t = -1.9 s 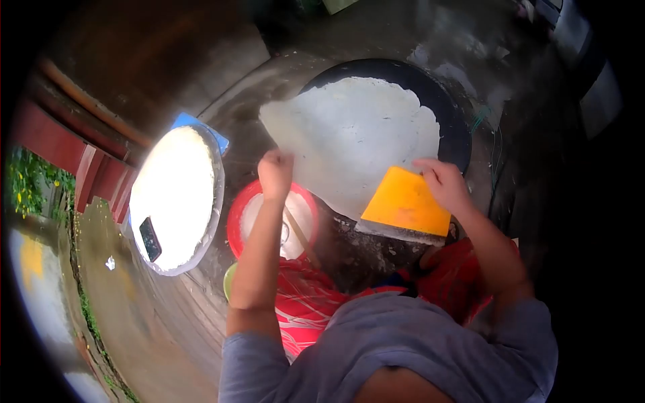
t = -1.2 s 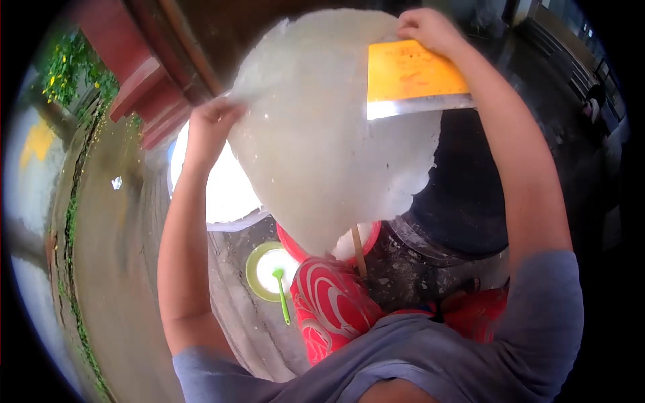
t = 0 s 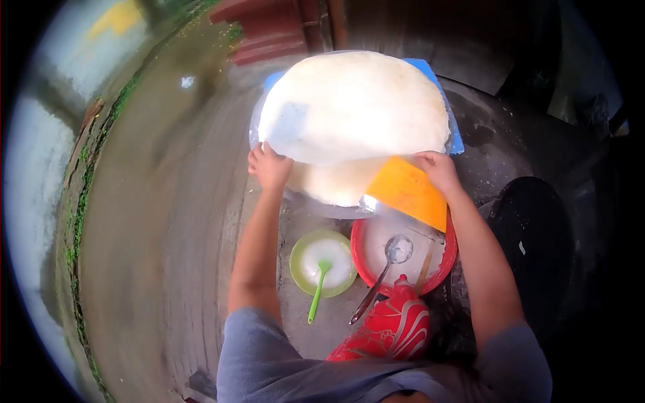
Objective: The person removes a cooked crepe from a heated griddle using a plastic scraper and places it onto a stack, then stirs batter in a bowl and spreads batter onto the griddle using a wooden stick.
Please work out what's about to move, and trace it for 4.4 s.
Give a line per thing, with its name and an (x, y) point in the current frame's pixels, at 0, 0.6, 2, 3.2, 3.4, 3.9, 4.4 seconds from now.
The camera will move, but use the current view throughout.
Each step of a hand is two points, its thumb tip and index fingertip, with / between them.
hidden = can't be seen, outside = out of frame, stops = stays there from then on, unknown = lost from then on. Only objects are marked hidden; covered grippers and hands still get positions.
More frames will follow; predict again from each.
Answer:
thin round cooked crepe: (353, 109) (368, 116) stops
orange plastic scraper: (408, 193) (431, 203) (501, 252) stops
black smartphone: (271, 143) (254, 152) (372, 196) stops
left hand: (286, 155)/(265, 141) (259, 171)/(248, 171) (483, 347)/(499, 326) (498, 398)/(498, 400) (496, 400)/(496, 402) outside outside
right hand: (417, 159)/(415, 157) (437, 160)/(434, 154) outside/(508, 400) (472, 402)/(468, 398) (467, 387)/(463, 380) (479, 393)/(474, 388) (477, 395)/(476, 392)

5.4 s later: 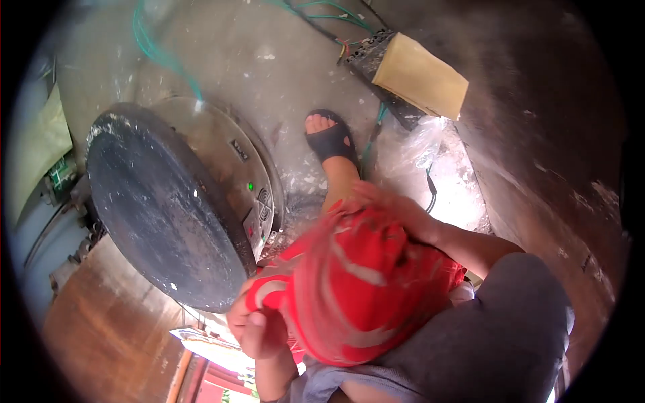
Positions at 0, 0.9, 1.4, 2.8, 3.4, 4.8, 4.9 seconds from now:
left hand: (257, 318)/(278, 291) (254, 311)/(245, 282) (249, 336)/(241, 307) (302, 394)/(291, 392) (303, 394)/(294, 392) (320, 359)/(316, 355) (321, 359)/(316, 355)
right hand: (381, 202)/(357, 191) (367, 196)/(360, 193) (370, 250)/(362, 211) unknown

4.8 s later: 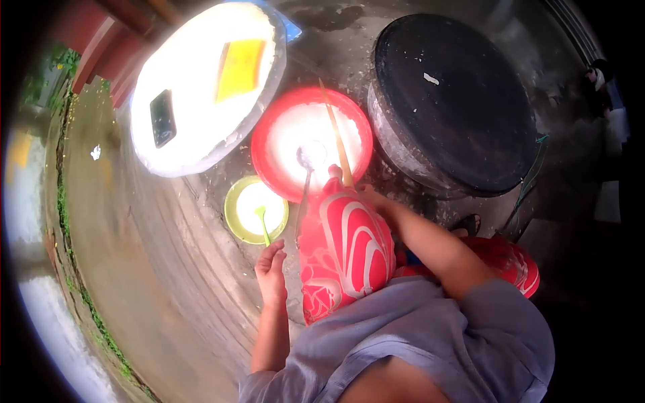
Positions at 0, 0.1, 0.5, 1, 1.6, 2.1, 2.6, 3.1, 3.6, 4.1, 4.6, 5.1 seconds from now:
flat wooden stick: (337, 136) (336, 135) (456, 112) (458, 127) (350, 157) (285, 182) (282, 186) (333, 165) (417, 163) (406, 159) (409, 160) (413, 149)
metal ladle: (306, 186) (306, 186) (306, 186) (306, 186) (306, 186) (306, 186) (306, 186) (306, 186) (303, 167) (307, 173) (311, 167) (326, 173)
left hand: (280, 252)/(281, 243) (279, 254)/(280, 244) (286, 241)/(289, 234) (278, 242)/(278, 235) (284, 237)/(267, 230) (277, 245)/(280, 249) (275, 238)/(281, 240) (291, 219)/(291, 220) (304, 189)/(310, 196) (299, 194)/(297, 197) (303, 190)/(301, 193) (325, 185)/(332, 190)
right hand: (345, 191)/(358, 190) (343, 187)/(346, 191) (456, 180)/(465, 159) (452, 184)/(450, 174) (400, 182)/(396, 165) (297, 180)/(292, 178) (295, 178)/(286, 180) (377, 174)/(373, 163) (466, 211)/(467, 203) (465, 206)/(466, 197) (465, 208)/(466, 199) (468, 202)/(468, 194)

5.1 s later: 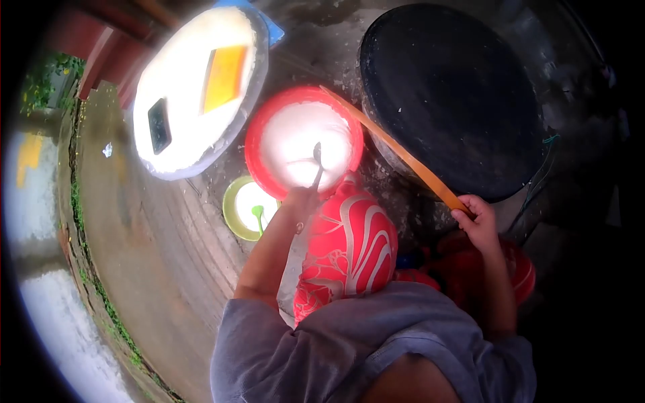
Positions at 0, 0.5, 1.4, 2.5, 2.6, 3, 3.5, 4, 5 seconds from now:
flat wooden stick: (400, 151) (413, 147) (454, 128) (447, 105) (454, 105) (428, 94) (436, 57) (426, 65) (441, 50)
metal ladle: (319, 173) (279, 187) (318, 53) (381, 79) (380, 72) outside (350, 33) (306, 160) (307, 163)
left hand: (314, 186)/(321, 191) (266, 213)/(276, 218) (300, 80)/(329, 82) (386, 92)/(390, 91) (384, 80)/(387, 81) (388, 3)/(412, 5) (344, 50)/(370, 37) (303, 174)/(318, 162) (302, 179)/(315, 170)
right hand: (455, 213)/(456, 203) (462, 217)/(459, 213) (478, 209)/(482, 186) (476, 160)/(475, 137) (486, 164)/(486, 138) (475, 147)/(465, 124) (467, 107)/(462, 84) (458, 111)/(455, 90) (462, 102)/(462, 77)

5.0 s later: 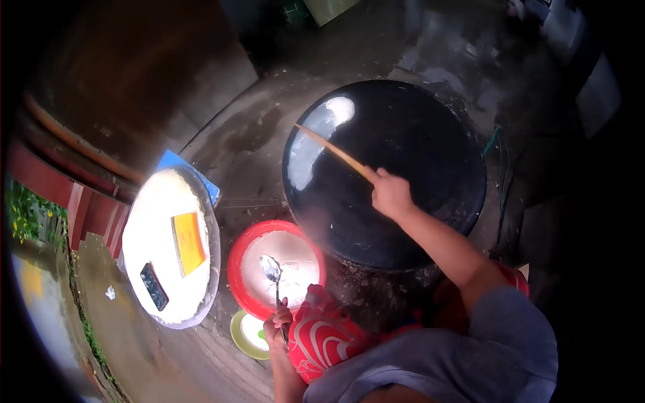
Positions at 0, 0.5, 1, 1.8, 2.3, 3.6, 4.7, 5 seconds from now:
flat wooden stick: (341, 154) (387, 125) (368, 136) (409, 122) (451, 117) (418, 135) (383, 176) (371, 186)
metal ladle: (277, 294) (277, 292) (276, 293) (278, 295) (259, 301) stops
left hand: (277, 310)/(283, 300) (277, 308)/(285, 299) (276, 308)/(283, 300) (276, 308)/(281, 301) (254, 310)/(261, 301) (260, 310)/(271, 301) stops
right hand: (378, 190)/(369, 168) (405, 161)/(407, 143) (391, 171)/(390, 152) (419, 152)/(421, 139) (468, 155)/(466, 141) (432, 154)/(425, 150) (410, 194)/(403, 186) (398, 200)/(391, 192)

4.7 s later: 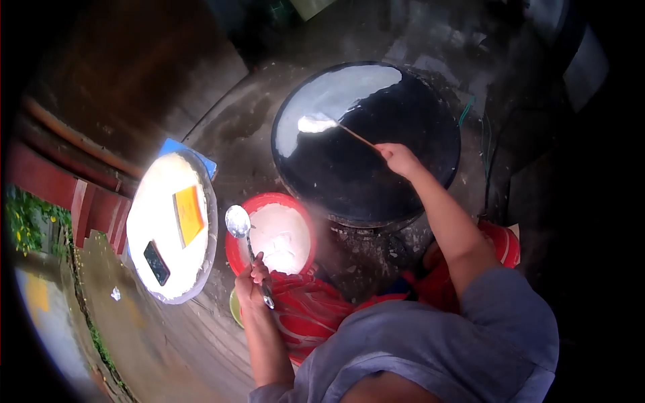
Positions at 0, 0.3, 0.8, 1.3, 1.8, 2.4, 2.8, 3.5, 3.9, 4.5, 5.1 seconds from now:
flat wooden stick: (358, 137) (348, 146) (346, 179) (295, 178) (287, 193) (321, 226) (329, 236) (365, 232) (386, 227) (396, 222) (447, 169)
metal ladle: (251, 252) (253, 252) (249, 260) (243, 262) (241, 268) (241, 272) (242, 275) (248, 273) (249, 272) (255, 261) (260, 251)
left hand: (250, 262)/(259, 254) (253, 262)/(261, 254) (250, 269)/(257, 261) (244, 275)/(254, 266) (242, 279)/(250, 272) (242, 283)/(252, 277) (243, 284)/(251, 278) (248, 280)/(257, 274) (250, 275)/(256, 274) (252, 267)/(263, 265) (256, 257)/(267, 253)
right hand: (383, 151)/(377, 145) (372, 157)/(366, 151) (375, 195)/(369, 188) (322, 219)/(322, 200) (294, 218)/(293, 194) (321, 254)/(328, 227) (328, 270)/(337, 240) (363, 264)/(369, 236) (389, 261)/(390, 234) (413, 251)/(411, 230) (461, 199)/(460, 183)

